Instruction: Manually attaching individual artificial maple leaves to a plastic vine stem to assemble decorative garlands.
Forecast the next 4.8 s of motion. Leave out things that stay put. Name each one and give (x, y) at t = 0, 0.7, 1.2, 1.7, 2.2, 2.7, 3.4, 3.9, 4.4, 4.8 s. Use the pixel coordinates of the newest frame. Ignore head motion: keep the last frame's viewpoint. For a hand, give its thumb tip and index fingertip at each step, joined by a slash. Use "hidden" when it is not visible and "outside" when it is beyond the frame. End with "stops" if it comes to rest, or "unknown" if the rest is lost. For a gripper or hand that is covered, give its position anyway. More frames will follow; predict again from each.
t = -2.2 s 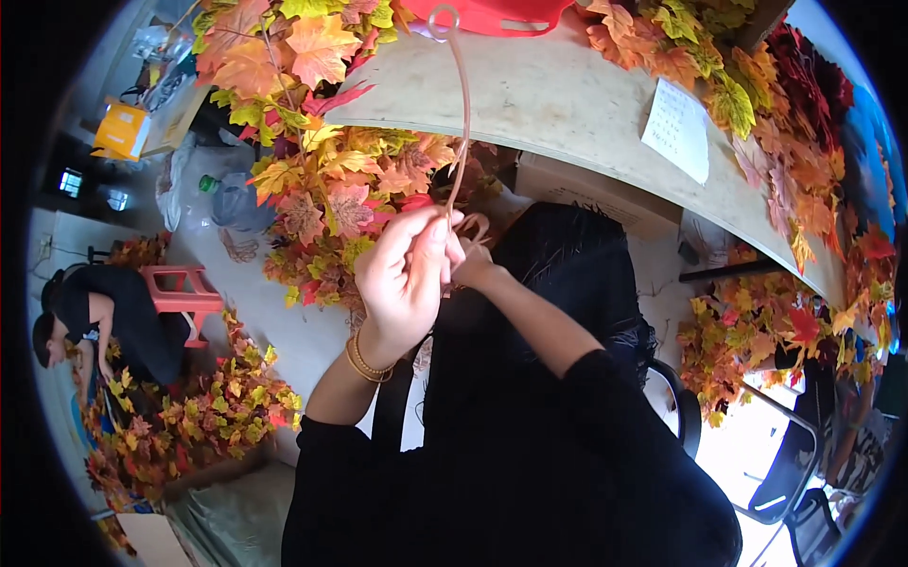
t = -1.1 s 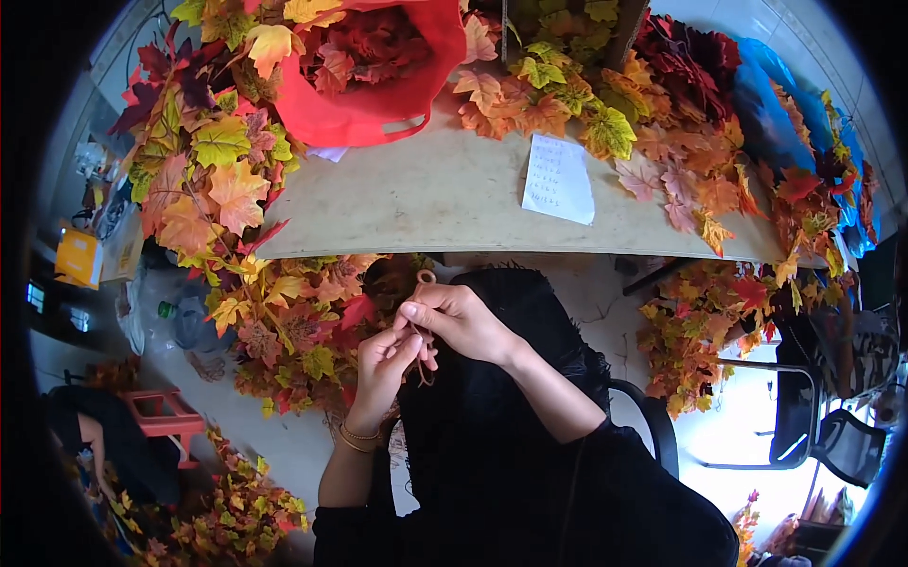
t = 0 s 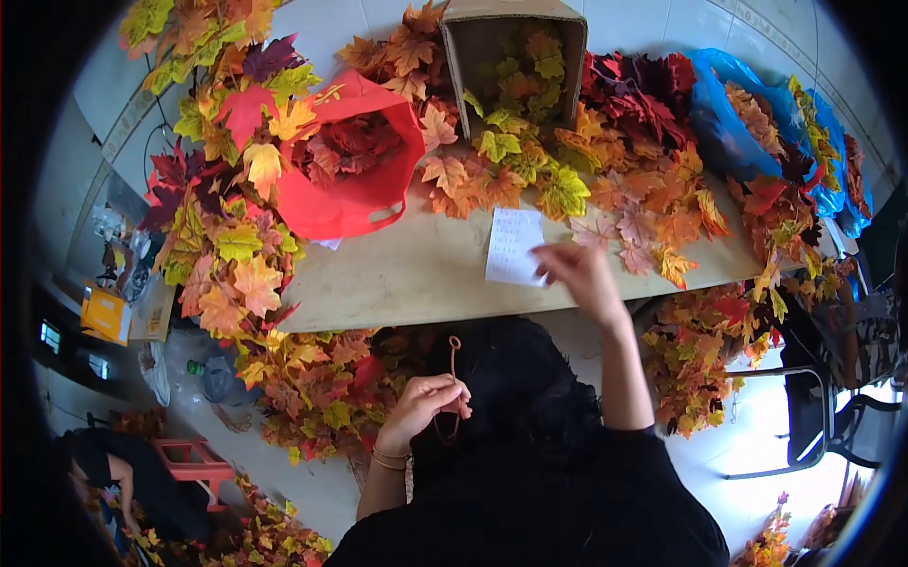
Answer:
brown plastic vine stem with ring end: (457, 394) (453, 364) (430, 349) (413, 334) (419, 329) (420, 331) (421, 335) (421, 332) (417, 332) (428, 338)
yellow-green speckled maple leaf sprig: hidden hidden (547, 113) (521, 125) (442, 315) (441, 317) (442, 319) (440, 317) (435, 314) (431, 311)
left hand: (458, 388)/(465, 400) (452, 357)/(459, 356) (431, 346)/(438, 340) (410, 329)/(416, 319) (414, 332)/(420, 317) (417, 334)/(421, 320) (422, 338)/(423, 324) (421, 336)/(421, 328) (418, 338)/(414, 328) (431, 343)/(427, 334)
right hand: (543, 265)/(534, 262) (554, 178)/(564, 177) (577, 121)/(586, 111) (554, 146)/(556, 151) (450, 335)/(452, 326) (447, 340)/(450, 330) (446, 341)/(446, 331) (445, 345)/(445, 334) stops

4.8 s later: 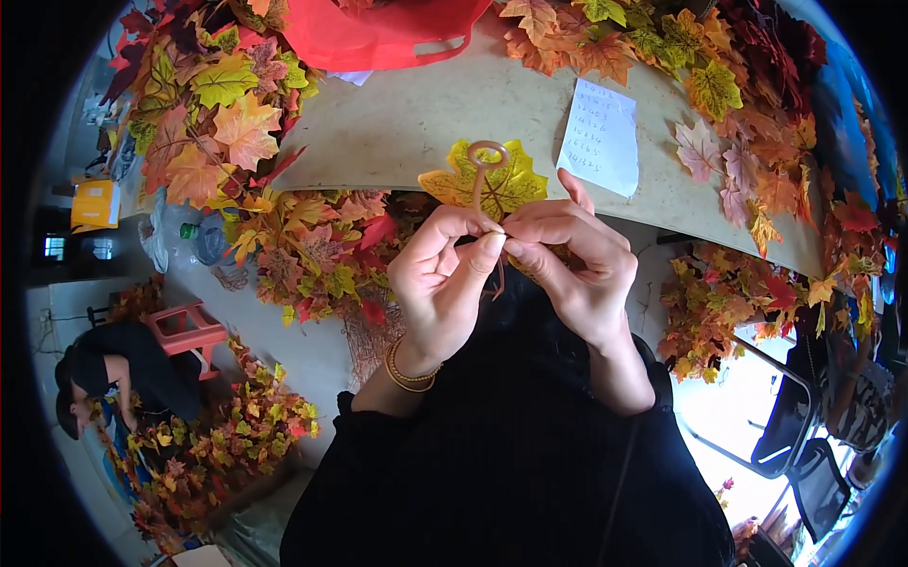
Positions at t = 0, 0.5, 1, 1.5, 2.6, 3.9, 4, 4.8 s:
brown plastic vine stem with ring end: (491, 231) (499, 222) (497, 211) (526, 207) (463, 238) (411, 249) (414, 246) (458, 219)
yellow-green speckled maple leaf sprig: (499, 190) (510, 195) (515, 200) (532, 192) (464, 168) (511, 278) (518, 271) (533, 244)
pale pink maple leaf sprig: (717, 163) (717, 163) (717, 163) (717, 163) (708, 156) (561, 359) (557, 347) (534, 320)
left hand: (495, 240)/(490, 224) (495, 231)/(499, 219) (488, 217)/(493, 210) (482, 214)/(498, 209) (438, 196)/(467, 225) (465, 262)/(467, 223) (472, 268)/(471, 236) (494, 245)/(492, 245)
right hand: (509, 249)/(516, 238) (519, 242)/(525, 232) (514, 235)/(520, 225) (557, 180)/(547, 170) (727, 187)/(734, 180) (535, 290)/(550, 276) (535, 286)/(550, 274) (524, 268)/(530, 255)

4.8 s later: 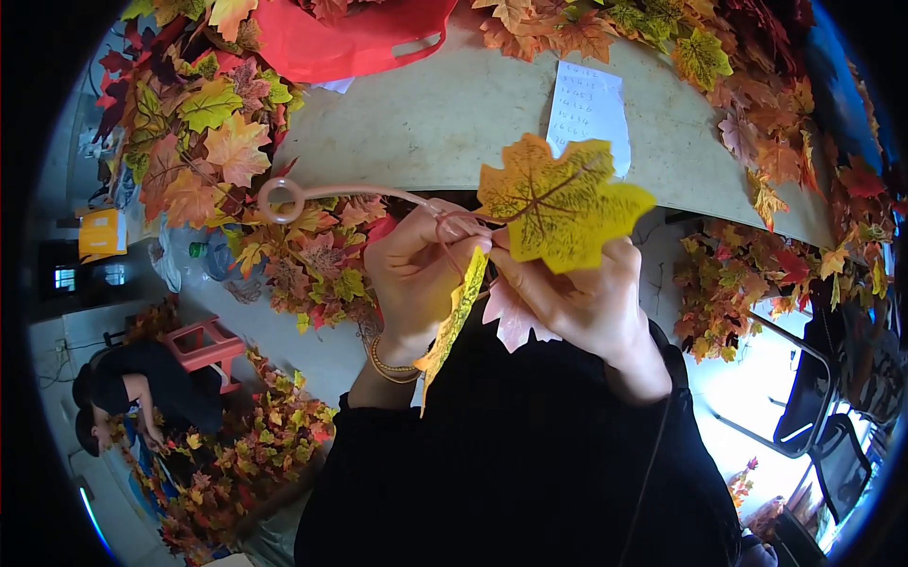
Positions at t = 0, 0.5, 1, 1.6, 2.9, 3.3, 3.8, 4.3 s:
brown plastic vine stem with ring end: (440, 215) (502, 162) (516, 209) (336, 225) (273, 226) (258, 241) (308, 213) (389, 213)
yellow-green speckled maple leaf sprig: (518, 234) (522, 180) (552, 175) (368, 157) (264, 188) (249, 199) (253, 193) (344, 167)
pale pink maple leaf sprig: (516, 312) (509, 263) (504, 267) (301, 254) (271, 226) (256, 242) (273, 218) (362, 221)
coral-red speckled maple leaf sprig: hidden hidden hidden hidden hidden (336, 23) (389, 205) (447, 232)
left hand: (479, 239)/(476, 239) (451, 204)/(488, 196) (487, 218)/(520, 228) (329, 234)/(340, 240) (297, 247)/(302, 237) (285, 258)/(290, 247) (317, 222)/(327, 203) (404, 226)/(408, 212)
right hand: (510, 260)/(515, 246) (525, 187)/(511, 182) (580, 146)/(531, 143) (410, 109)/(402, 120) outside (332, 1)/outside (392, 221)/(387, 206) (457, 243)/(453, 232)

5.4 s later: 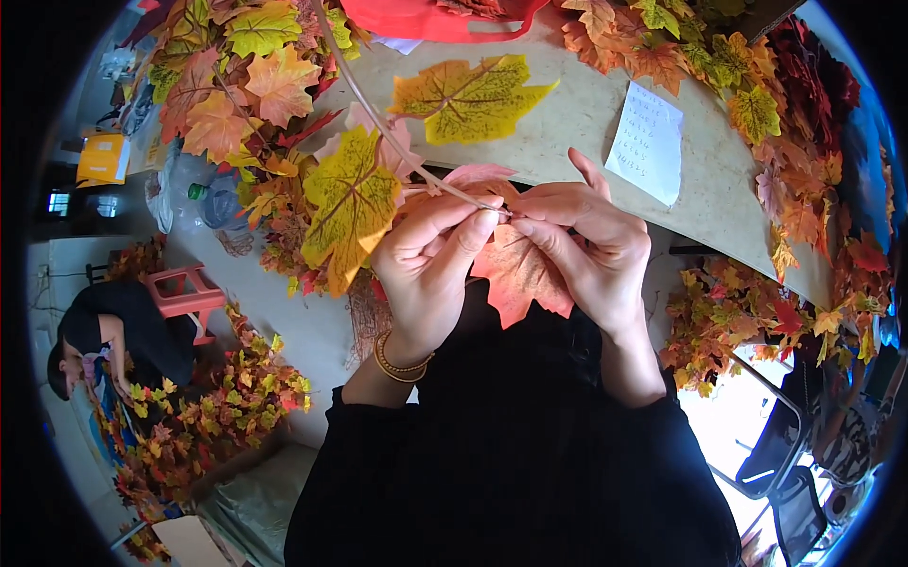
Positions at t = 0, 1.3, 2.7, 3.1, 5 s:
brown plastic vine stem with ring end: (461, 196) (501, 202) (436, 197) (496, 204) (504, 229)
yellow-green speckled maple leaf sprig: (404, 149) (393, 154) (394, 52) (434, 51) (396, 80)
pale pink maple leaf sprig: (372, 142) (397, 191) (395, 122) (432, 9) (443, 27)
coral-red speckled maple leaf sprig: (511, 248) (525, 223) (455, 137) (456, 134) (467, 140)
yellow and amber maple leaf sprig: hidden hidden (780, 102) (537, 275) hidden
left hand: (484, 221)/(485, 198) (491, 237)/(513, 256) (417, 187)/(435, 170) (480, 188)/(491, 173) (486, 208)/(500, 189)
right hand: (524, 228)/(523, 218) (526, 190)/(518, 184) (787, 109)/(790, 112) (537, 236)/(533, 215) unknown

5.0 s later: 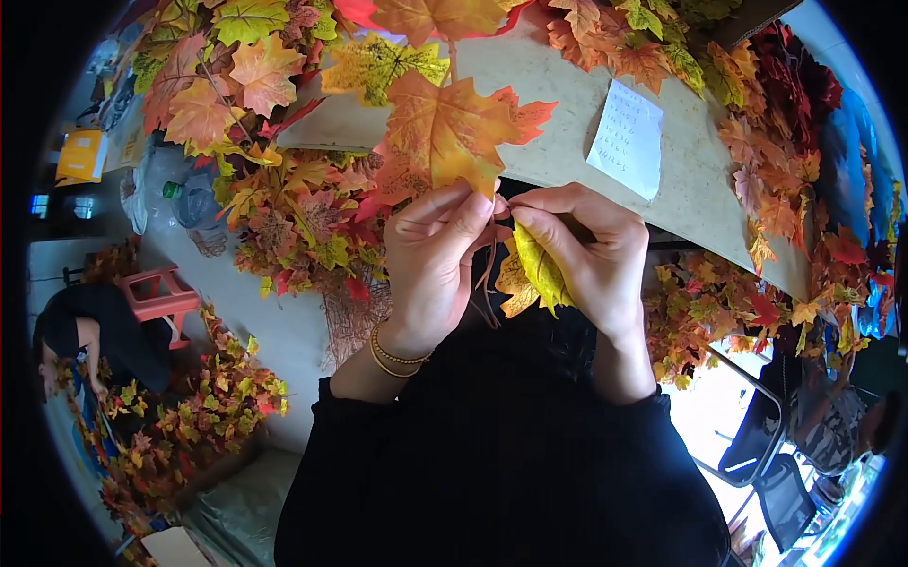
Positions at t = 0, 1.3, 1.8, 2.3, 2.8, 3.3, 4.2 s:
brown plastic vine stem with ring end: (490, 220) (488, 225) (483, 228) (481, 221) (480, 209) (510, 195) (397, 161)
yellow-green speckled maple leaf sprig: (386, 68) (379, 56) (374, 60) (442, 49) (419, 55) (416, 59) (344, 42)
pale pink maple leaf sprig: (437, 17) (454, 25) (471, 33) (569, 57) (555, 52) (533, 48) (281, 104)
coral-red speckled maple leaf sprig: (454, 130) (452, 137) (453, 141) (469, 129) (463, 131) (470, 145) (362, 165)
yellow and amber maple leaf sprig: hidden (525, 266) (516, 273) (515, 262) (509, 262) (553, 231) (451, 180)
left hand: (472, 199)/(487, 180) (475, 205)/(483, 184) (478, 211)/(479, 193) (474, 188)/(489, 182) (480, 193)/(492, 188) (482, 221)/(511, 234) (392, 200)/(406, 217)

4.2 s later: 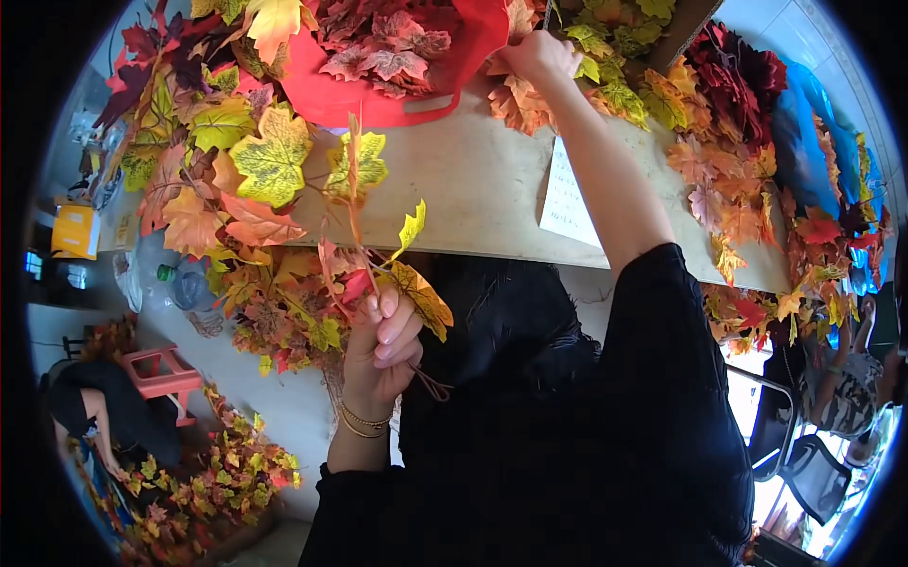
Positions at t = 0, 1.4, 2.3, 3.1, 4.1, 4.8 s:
brown plastic vine stem with ring end: (366, 262) (417, 270) (413, 269) (408, 270) (414, 280) (439, 286)
yellow-green speckled maple leaf sprig: (305, 159) (222, 211) (257, 205) (195, 232) (241, 320) (312, 270)
coral-red speckled maple leaf sprig: (338, 269) (342, 228) (350, 233) (346, 257) (351, 285) (382, 264)
yellow and amber maple leaf sprig: (414, 272) (403, 239) (410, 248) (427, 265) (442, 256) (456, 229)
orange maple leaf sprig: (519, 88) (466, 242) (463, 262) (480, 344) (477, 345) (477, 295)
left hand: (367, 296)/(381, 310) (417, 274)/(415, 254) (416, 281)/(412, 263) (428, 293)/(431, 282) (413, 296)/(425, 269) (441, 308)/(449, 317)
right hand: (502, 51)/(524, 49) (444, 272)/(436, 265) (457, 289)/(451, 272) (459, 313)/(460, 297) (456, 307)/(456, 295) (465, 274)/(466, 271)

